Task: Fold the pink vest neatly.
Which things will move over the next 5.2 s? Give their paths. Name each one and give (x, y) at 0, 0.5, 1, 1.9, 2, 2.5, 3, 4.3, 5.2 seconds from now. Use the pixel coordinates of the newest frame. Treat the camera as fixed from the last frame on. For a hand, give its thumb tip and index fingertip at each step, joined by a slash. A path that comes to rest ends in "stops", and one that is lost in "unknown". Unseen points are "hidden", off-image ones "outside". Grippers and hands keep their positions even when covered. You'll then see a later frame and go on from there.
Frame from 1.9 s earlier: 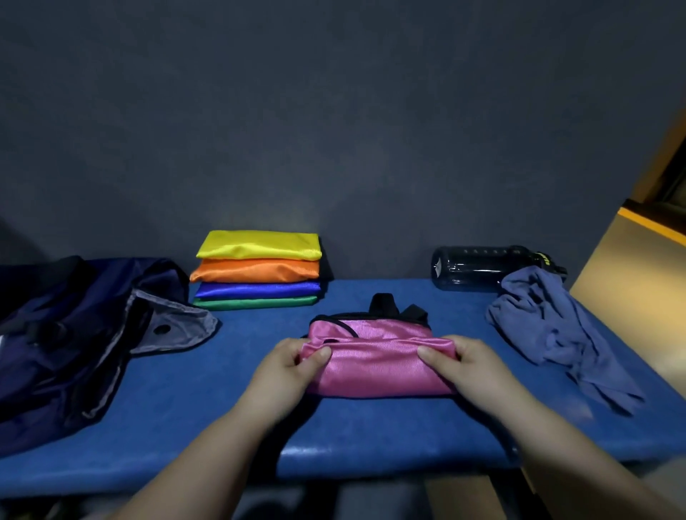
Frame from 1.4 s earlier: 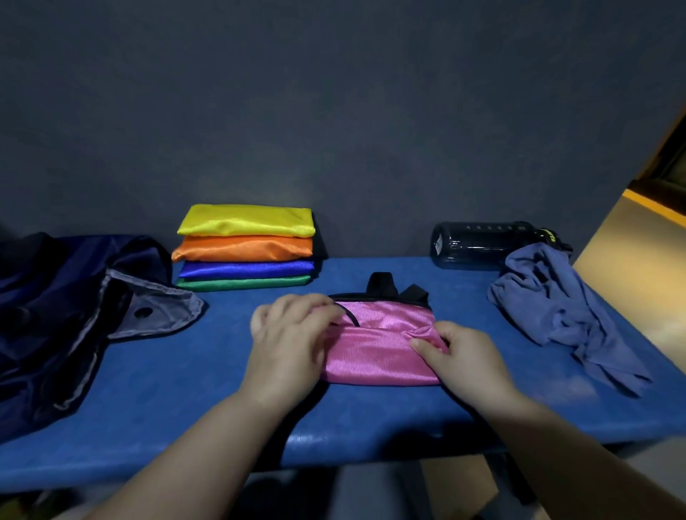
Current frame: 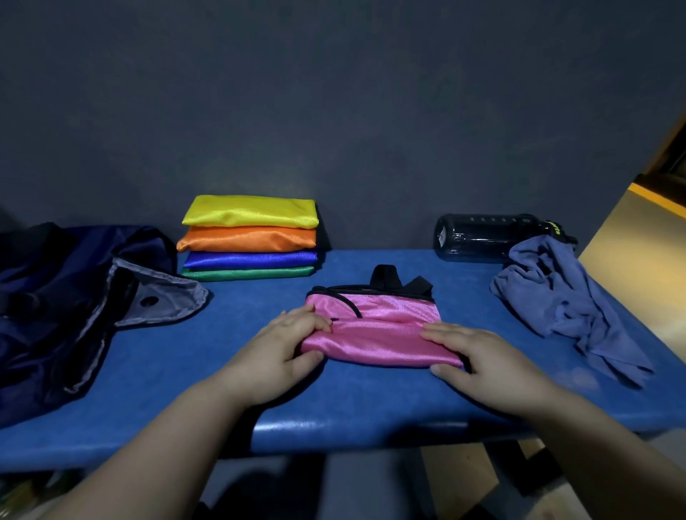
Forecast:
pink satin vest: (375, 332) (369, 338) (366, 339) (364, 339) (362, 339) (355, 339) (359, 336) (249, 198) (238, 202)
left hand: (322, 355)/(331, 331) (313, 312)/(305, 306) (372, 348)/(357, 319) (341, 330)/(318, 293) (336, 330)/(315, 290) (285, 311)/(265, 321) (306, 319)/(288, 320) (202, 181)/(192, 176) (238, 218)/(225, 180)
right hand: (429, 365)/(415, 331) (420, 317)/(420, 317) (393, 311)/(389, 290) (409, 321)/(404, 297) (409, 321)/(406, 300) (403, 330)/(420, 324) (402, 335)/(417, 318) (295, 188)/(311, 177) (255, 194)/(268, 185)

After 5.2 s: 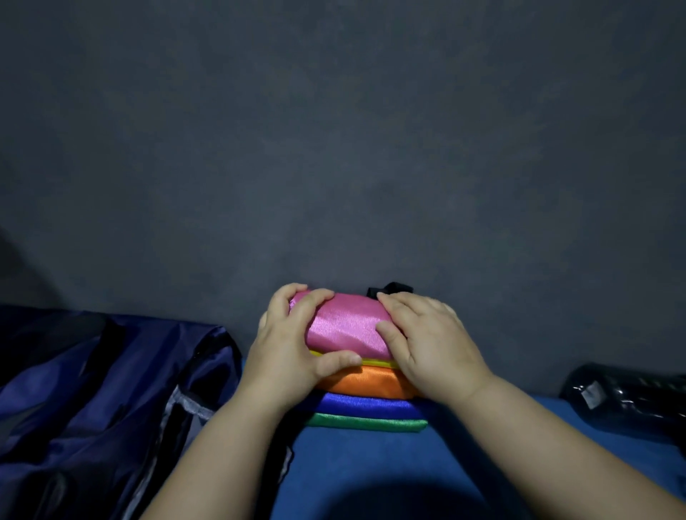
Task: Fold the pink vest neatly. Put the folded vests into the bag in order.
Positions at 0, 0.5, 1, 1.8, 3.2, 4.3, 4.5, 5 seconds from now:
pink satin vest: (352, 325) (345, 329) (345, 328) (369, 321) (364, 315) (385, 305) stops
navy duffel bag: (41, 404) (41, 404) (41, 404) (41, 404) (41, 404) (41, 404) (52, 415) (50, 425)
left hand: (364, 361)/(336, 291) (363, 362)/(336, 302) (361, 362)/(334, 301) (355, 335)/(312, 281) (345, 317)/(302, 278) outside outside/(16, 464) outside/(38, 479)
right hand: (378, 319)/(379, 297) (369, 311)/(368, 309) (358, 325)/(365, 311) (413, 350)/(428, 306) (433, 325)/(452, 293) (249, 439)/(272, 404) (223, 414)/(241, 406) (79, 402)/(141, 358)

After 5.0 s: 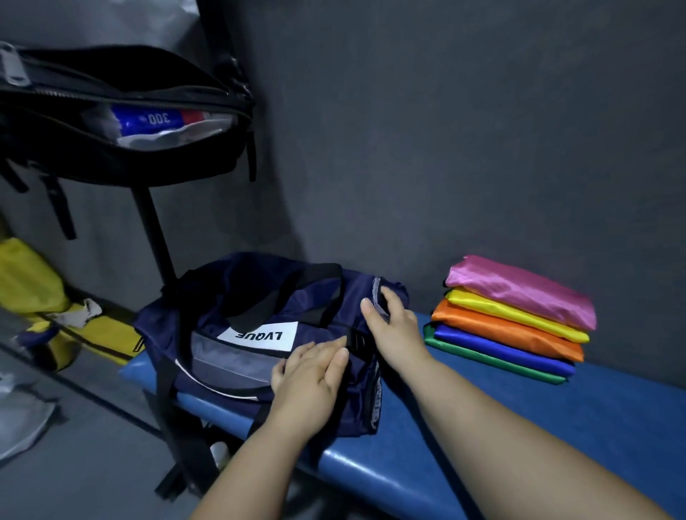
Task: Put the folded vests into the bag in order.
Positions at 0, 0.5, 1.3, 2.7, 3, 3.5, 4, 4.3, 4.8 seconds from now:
navy duffel bag: (268, 338) (270, 339) (295, 368) (314, 427) (338, 456) outside (552, 481) (555, 473) (574, 507)
left hand: (341, 346)/(348, 333) (296, 338)/(301, 342) (305, 356)/(310, 328) (343, 415)/(341, 377) (370, 445)/(364, 401) (513, 519)/(511, 458) (548, 468)/(544, 422) (555, 464)/(550, 416) (498, 467)/(506, 392)
right hand: (363, 300)/(376, 289) (324, 332)/(360, 307) (344, 381)/(389, 361) (371, 456)/(426, 423) (400, 484)/(458, 442) outside/(631, 498) (632, 489)/(652, 464) (639, 473)/(650, 450) (644, 474)/(603, 386)

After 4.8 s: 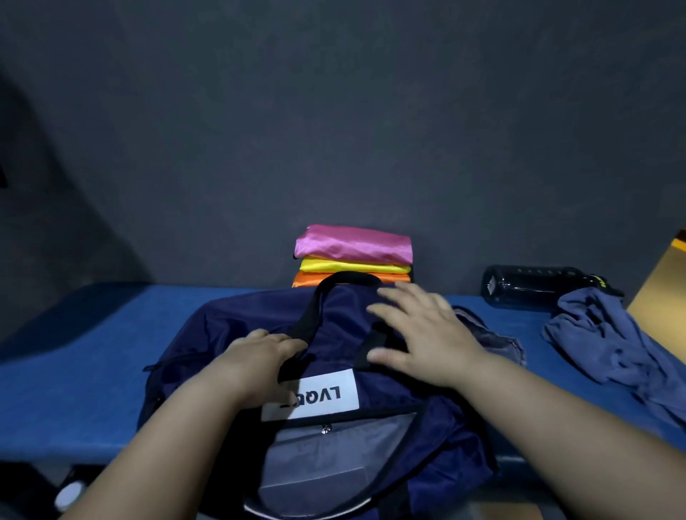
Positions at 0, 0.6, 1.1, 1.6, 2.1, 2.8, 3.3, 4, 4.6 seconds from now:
navy duffel bag: (322, 397) (332, 404) (348, 395) (388, 387) (376, 385) (371, 376) stops
left hand: (300, 393)/(310, 332) (262, 412)/(276, 349) (286, 330)/(281, 338) (330, 295)/(316, 304) (319, 309)/(328, 312) (341, 322)/(342, 312) (328, 328)/(338, 325) (360, 369)/(348, 319) (359, 357)/(346, 320)
right hand: (368, 356)/(367, 304) (368, 396)/(363, 353) (388, 325)/(385, 318) (420, 313)/(422, 306) (418, 318)/(416, 310) (392, 327)/(408, 322) (410, 329)/(382, 292) (391, 378)/(386, 319) (382, 347)/(385, 313)

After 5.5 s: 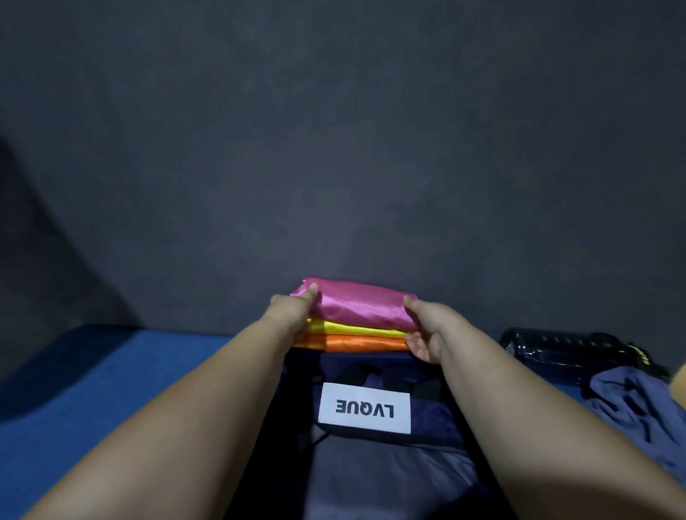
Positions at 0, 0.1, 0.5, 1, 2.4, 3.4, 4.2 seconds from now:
pink satin vest: (358, 303) (358, 302) (356, 299) (359, 340) (361, 492) (361, 495) (359, 503)
navy duffel bag: (370, 440) (370, 440) (370, 440) (370, 440) (370, 440) (359, 457) (360, 458)
left hand: (318, 276)/(294, 301) (316, 274)/(300, 297) (321, 280)/(303, 287) (307, 337)/(307, 331) (310, 458)/(295, 497) (317, 480)/(299, 449) (325, 410)/(311, 425)
right hand: (399, 298)/(407, 316) (397, 297)/(406, 314) (391, 300)/(399, 306) (407, 338)/(419, 312) (405, 465)/(427, 496) (395, 480)/(423, 465) (398, 421)/(413, 423)

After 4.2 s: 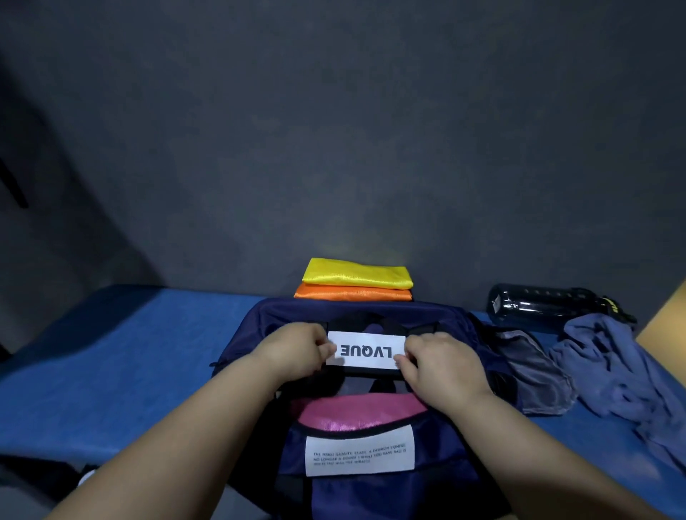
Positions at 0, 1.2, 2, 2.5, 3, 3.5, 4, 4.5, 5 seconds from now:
yellow satin vest: (358, 274) (357, 271) (367, 347) (366, 376) (370, 383) (363, 384) (363, 382) (365, 381) (348, 383)
left hand: (333, 343)/(322, 355) (326, 259)/(308, 263) (312, 357)/(307, 339) (321, 374)/(318, 352) (339, 347)/(329, 340) (413, 402)/(393, 366) (408, 402)/(393, 367) (401, 396)/(382, 367) (357, 405)/(344, 368)
right hand: (395, 350)/(408, 353) (391, 272)/(406, 283) (408, 352)/(408, 321) (405, 367)/(404, 360) (402, 362)/(414, 344) (420, 336)/(424, 323) (411, 303)/(411, 304) (413, 324)/(416, 317) (340, 328)/(348, 337)

